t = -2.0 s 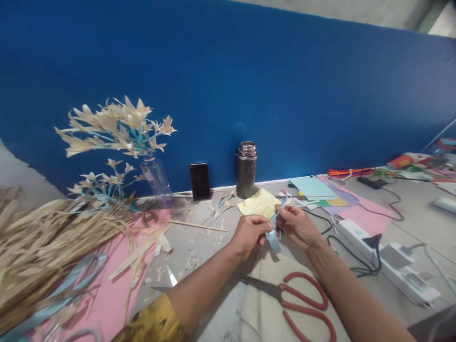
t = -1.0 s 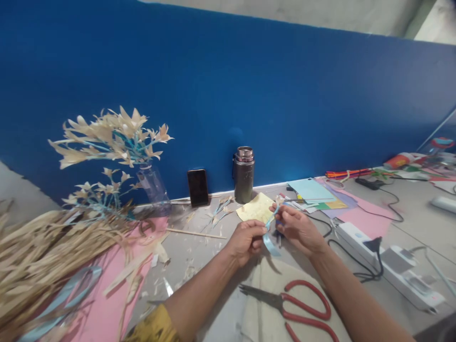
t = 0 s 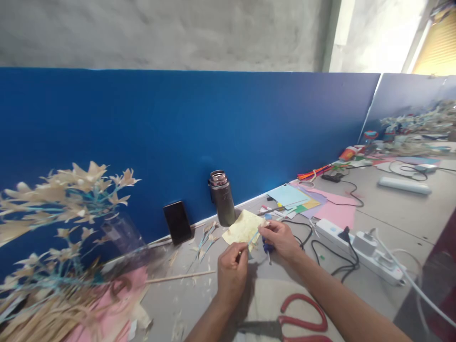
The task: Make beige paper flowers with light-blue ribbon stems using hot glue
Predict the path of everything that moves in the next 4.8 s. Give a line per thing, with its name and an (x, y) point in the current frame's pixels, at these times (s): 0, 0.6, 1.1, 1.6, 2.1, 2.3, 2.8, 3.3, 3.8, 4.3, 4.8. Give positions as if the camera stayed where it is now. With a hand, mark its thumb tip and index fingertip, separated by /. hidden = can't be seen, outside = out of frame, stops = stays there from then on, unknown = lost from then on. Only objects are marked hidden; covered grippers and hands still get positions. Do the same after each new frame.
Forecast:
beige paper flower with light-blue ribbon stem: (256, 236) (247, 241) (240, 238) (241, 237) (229, 230) (229, 230) (230, 234) stops
dark blue hot glue gun: (268, 247) (268, 247) (268, 247) (270, 244) (271, 241) (274, 242) (256, 233) (252, 240) stops
left hand: (248, 251)/(254, 251) (248, 247)/(248, 251) (243, 243)/(240, 243) (245, 244)/(240, 244) (231, 242)/(226, 240) (230, 243)/(225, 241) (233, 245)/(229, 242) (234, 248)/(227, 238) (235, 247)/(226, 240) stops
right hand: (259, 228)/(263, 233) (260, 231)/(263, 241) (250, 246)/(255, 256) (256, 240)/(256, 244) (284, 251)/(278, 241) (287, 245)/(280, 239) (262, 237)/(261, 248) (257, 244)/(262, 259) (258, 243)/(263, 257) (257, 242)/(267, 257) (258, 241)/(270, 253)

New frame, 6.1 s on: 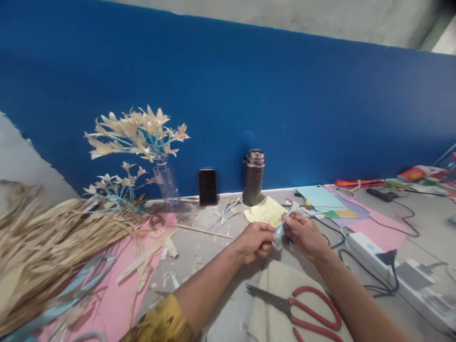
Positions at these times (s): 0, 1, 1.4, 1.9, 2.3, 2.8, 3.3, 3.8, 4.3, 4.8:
beige paper flower with light-blue ribbon stem: (283, 222) (283, 225) (283, 225) (283, 219) (283, 225) (258, 206) stops
dark blue hot glue gun: (289, 234) (289, 234) (289, 234) (289, 234) (289, 234) (293, 233) (294, 232) (284, 219) (281, 221) (288, 218)
left hand: (281, 240)/(274, 234) (282, 242)/(276, 237) (282, 240)/(273, 235) (279, 238)/(272, 233) (277, 237)/(275, 235) (256, 219)/(252, 219) (253, 215)/(247, 217) (251, 217)/(249, 219) (254, 218)/(253, 221) (252, 217)/(249, 219)
right hand: (285, 216)/(289, 225) (288, 220)/(284, 220) (284, 220)/(285, 226) (285, 216)/(278, 219) (285, 217)/(291, 229) (302, 232)/(299, 227) (310, 240)/(299, 231) (284, 229)/(282, 237) (281, 230)/(286, 244) (285, 227)/(291, 242)

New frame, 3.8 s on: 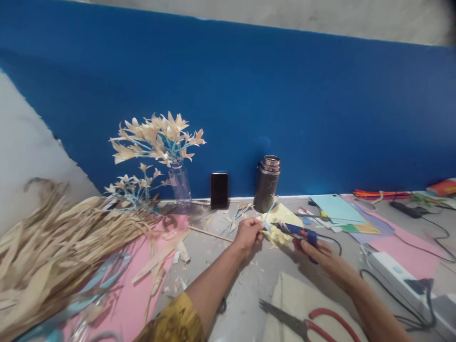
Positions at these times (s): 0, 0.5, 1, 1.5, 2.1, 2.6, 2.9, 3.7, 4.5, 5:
beige paper flower with light-blue ribbon stem: (269, 212) (270, 215) (270, 213) (261, 227) (262, 221) stops
dark blue hot glue gun: (302, 234) (300, 236) (307, 233) (300, 235) (301, 226) (281, 222) (280, 222) (284, 228) (290, 221) (277, 225)
left hand: (264, 226)/(262, 227) (268, 228)/(266, 230) (266, 226)/(262, 228) (260, 230)/(260, 232) (261, 221)/(262, 223) (253, 223)/(256, 225) stops
right hand: (300, 243)/(297, 250) (298, 244)/(302, 259) (302, 241)/(308, 257) (296, 241)/(307, 258) (297, 233)/(305, 251) (278, 228)/(287, 244) (276, 227)/(288, 246) (279, 231)/(295, 251) (288, 225)/(301, 248) (273, 229)/(284, 247)

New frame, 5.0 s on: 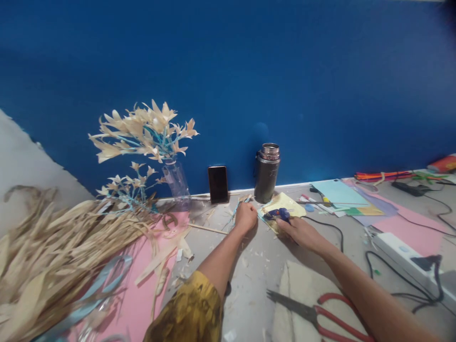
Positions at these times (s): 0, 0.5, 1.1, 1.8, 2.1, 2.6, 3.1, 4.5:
beige paper flower with light-blue ribbon stem: (261, 214) (275, 204) (297, 183) (302, 187) (312, 195) (314, 202) (318, 201) (314, 202)
dark blue hot glue gun: (279, 215) (309, 209) (310, 245) stops
left hand: (254, 215)/(259, 216) (267, 212)/(264, 214) (286, 206)/(281, 205) (289, 207)/(281, 208) (295, 215)/(287, 212) (300, 222)/(289, 214) (302, 224)/(290, 215) (285, 207)/(289, 211)
right hand: (276, 219)/(288, 237) (303, 216)/(314, 229) (302, 208)/(288, 213) (305, 196)/(298, 197) (302, 194)/(303, 203) (313, 198)/(311, 204) (315, 200)/(306, 201) (318, 201)/(316, 206)

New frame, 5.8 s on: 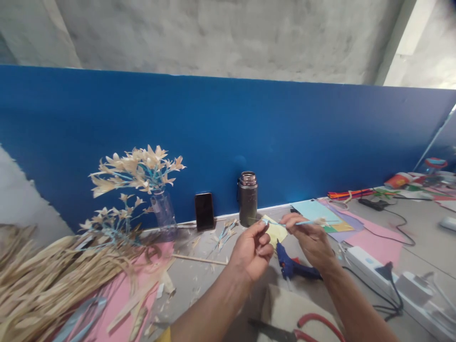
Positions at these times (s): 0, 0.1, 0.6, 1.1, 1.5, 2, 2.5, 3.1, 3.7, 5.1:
beige paper flower with light-blue ribbon stem: (298, 223) (296, 225) (297, 215) (294, 215) (290, 216) (291, 216) (287, 218) (296, 221) (289, 217) (291, 213)
left hand: (266, 223)/(262, 223) (266, 222)/(262, 222) (255, 216)/(250, 205) (266, 230)/(268, 236) (274, 240)/(273, 246) (271, 236)/(270, 233) (270, 235)/(265, 237) (287, 251)/(278, 246) (265, 229)/(265, 235) (271, 233)/(270, 238)
right hand: (288, 227)/(289, 232) (286, 226)/(284, 232) (290, 217)/(286, 219) (288, 216)/(287, 220) (290, 214)/(285, 213) (285, 219)/(286, 226) (281, 222)/(284, 233) (291, 228)/(290, 234) (279, 224)/(283, 231) (280, 223)/(279, 230)

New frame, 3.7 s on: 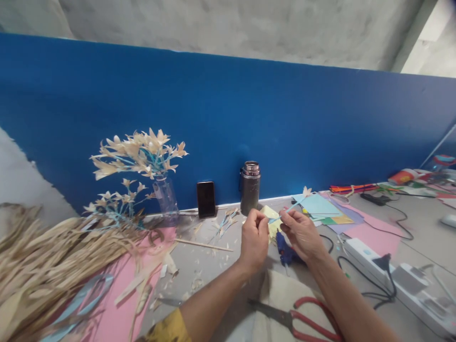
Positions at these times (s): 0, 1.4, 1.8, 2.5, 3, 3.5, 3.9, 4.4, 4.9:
beige paper flower with light-blue ribbon stem: (291, 207) (294, 203) (289, 208) (286, 208) (287, 212) (284, 205) (282, 209) (281, 208) (279, 202)
left hand: (266, 218)/(267, 224) (273, 222)/(271, 227) (285, 231)/(278, 232) (283, 234)/(279, 235) (287, 243)/(285, 245) (281, 232)/(273, 234) (277, 230)/(280, 239) (277, 224)/(275, 232) (280, 225)/(275, 233)
right hand: (281, 213)/(284, 221) (282, 213)/(280, 219) (285, 219)/(283, 224) (281, 222)/(281, 226) (287, 231)/(283, 236) (276, 221)/(277, 228) (277, 222)/(271, 223) (274, 219)/(272, 223) (277, 216)/(268, 217)

